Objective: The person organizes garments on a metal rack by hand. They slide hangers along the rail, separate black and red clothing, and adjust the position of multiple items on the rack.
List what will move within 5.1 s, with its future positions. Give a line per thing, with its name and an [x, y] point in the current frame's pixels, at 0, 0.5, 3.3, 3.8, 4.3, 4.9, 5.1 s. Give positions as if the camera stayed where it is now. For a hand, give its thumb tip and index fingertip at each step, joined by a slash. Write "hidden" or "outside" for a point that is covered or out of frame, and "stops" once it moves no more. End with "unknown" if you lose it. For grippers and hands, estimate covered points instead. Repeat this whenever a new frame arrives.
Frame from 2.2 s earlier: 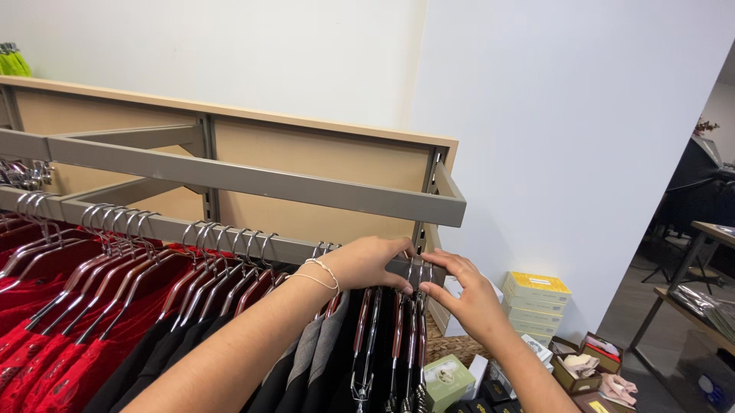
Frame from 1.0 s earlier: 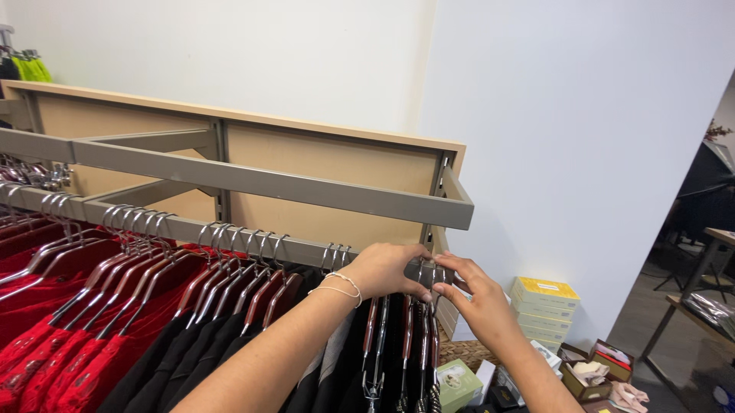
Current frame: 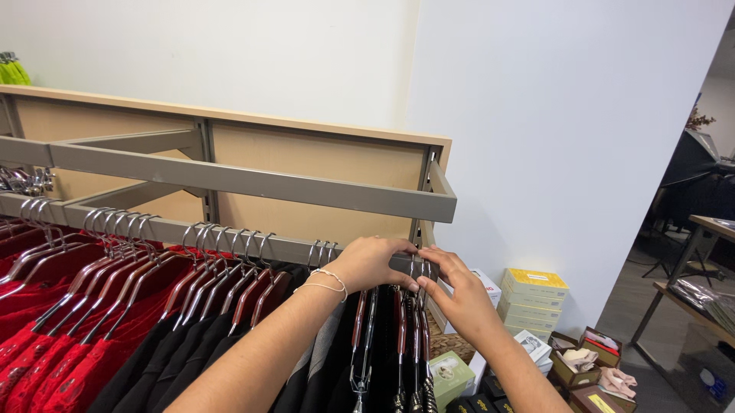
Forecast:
striped garments on wooden hangers: [415, 372] [412, 381] [421, 396] stops
black garment on metal clip hanger: [361, 381] [361, 381] [361, 381] [388, 403] outside outside outside
left hand: [416, 290]/[415, 252] [395, 266]/[387, 238] unknown
right hand: [420, 279]/[417, 254] [420, 279]/[417, 253] [422, 395]/[428, 365] [368, 406]/[396, 407] outside outside outside

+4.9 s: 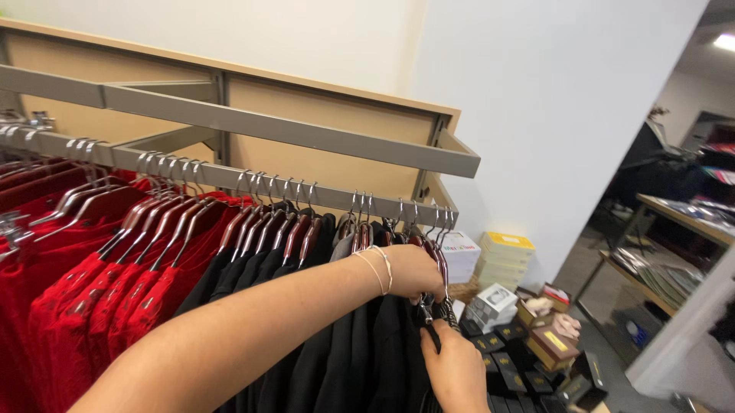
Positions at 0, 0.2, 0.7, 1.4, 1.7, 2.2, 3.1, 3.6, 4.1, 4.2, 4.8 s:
black garment on metal clip hanger: [430, 330] [430, 330] [430, 331] [423, 331] [412, 318] [416, 320] [407, 318] [403, 318] stops
left hand: [412, 297]/[435, 300] [412, 298]/[431, 300] [413, 290]/[421, 293] [406, 304]/[430, 301] [399, 306]/[418, 306] [405, 298]/[417, 304] [401, 302]/[411, 306] [402, 299]/[408, 305] [392, 296]/[404, 303] stops
right hand: [423, 334]/[432, 331] [423, 333]/[433, 330] [426, 333]/[436, 330] [409, 330]/[425, 332] [401, 317]/[412, 323] [410, 322]/[421, 327] [396, 317]/[405, 314] [390, 316]/[407, 319] [393, 319]/[406, 319] [395, 319]/[407, 320] [399, 321]/[407, 320]

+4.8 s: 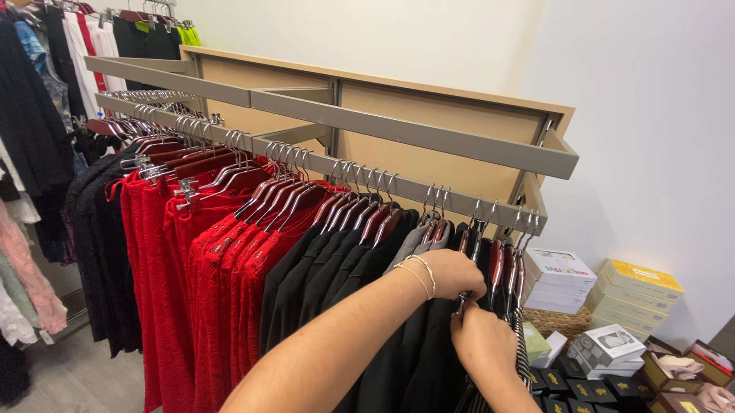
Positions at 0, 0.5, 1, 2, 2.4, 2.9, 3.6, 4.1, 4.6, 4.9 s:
striped garments on wooden hangers: [513, 333] [493, 355] [502, 355] [503, 332] [499, 333] [498, 327] [499, 325] [499, 302] stops
black top on wooden hanger: [436, 344] [436, 344] [436, 344] [436, 344] [436, 344] [436, 344] [436, 344] [441, 313] [448, 312] [448, 298]
gray and black jackets on hangers: [396, 350] [395, 330] [398, 334] [456, 299] stops
left hand: [455, 287]/[467, 300] [451, 285]/[458, 241] [433, 307]/[438, 265] [501, 241]/[518, 210] [494, 238]/[514, 210] [515, 232]/[521, 213] [501, 222]/[509, 200] [487, 220]/[491, 201] [470, 219]/[477, 198] [464, 218]/[468, 190]
right hand: [458, 316]/[469, 319] [487, 287]/[499, 267] [501, 302]/[496, 271] [508, 238]/[513, 204] [506, 244]/[508, 199] [516, 240]/[516, 199] [505, 233]/[511, 195] [497, 230]/[502, 202] [487, 225]/[495, 204] [482, 211]/[499, 182]

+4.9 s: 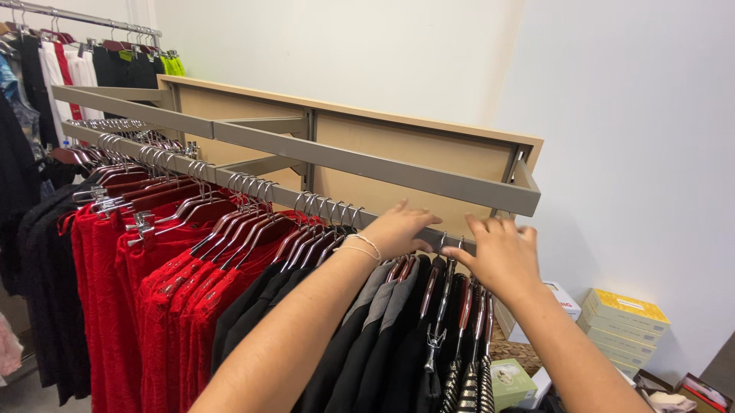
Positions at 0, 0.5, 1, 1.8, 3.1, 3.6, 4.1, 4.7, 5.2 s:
black garment on metal clip hanger: [432, 363] [432, 363] [433, 345] [434, 349] [429, 342] stops
black top on wooden hanger: [411, 356] [411, 356] [405, 326] [413, 331] stops
gray and black jackets on hangers: [365, 342] [372, 318] [373, 316] [373, 316] [371, 308] [377, 308] [372, 308] stops
left hand: [434, 254]/[438, 224] [420, 243]/[423, 221] [416, 248]/[421, 224] [415, 248]/[419, 225] [415, 243]/[417, 223] [433, 242]/[419, 229] [425, 240]/[412, 227] [421, 245]/[418, 217] [340, 211]/[336, 202]
right hand: [450, 248]/[467, 217] [427, 249]/[429, 227] [427, 261]/[430, 226] [435, 257]/[439, 235] [440, 253]/[445, 230] stops

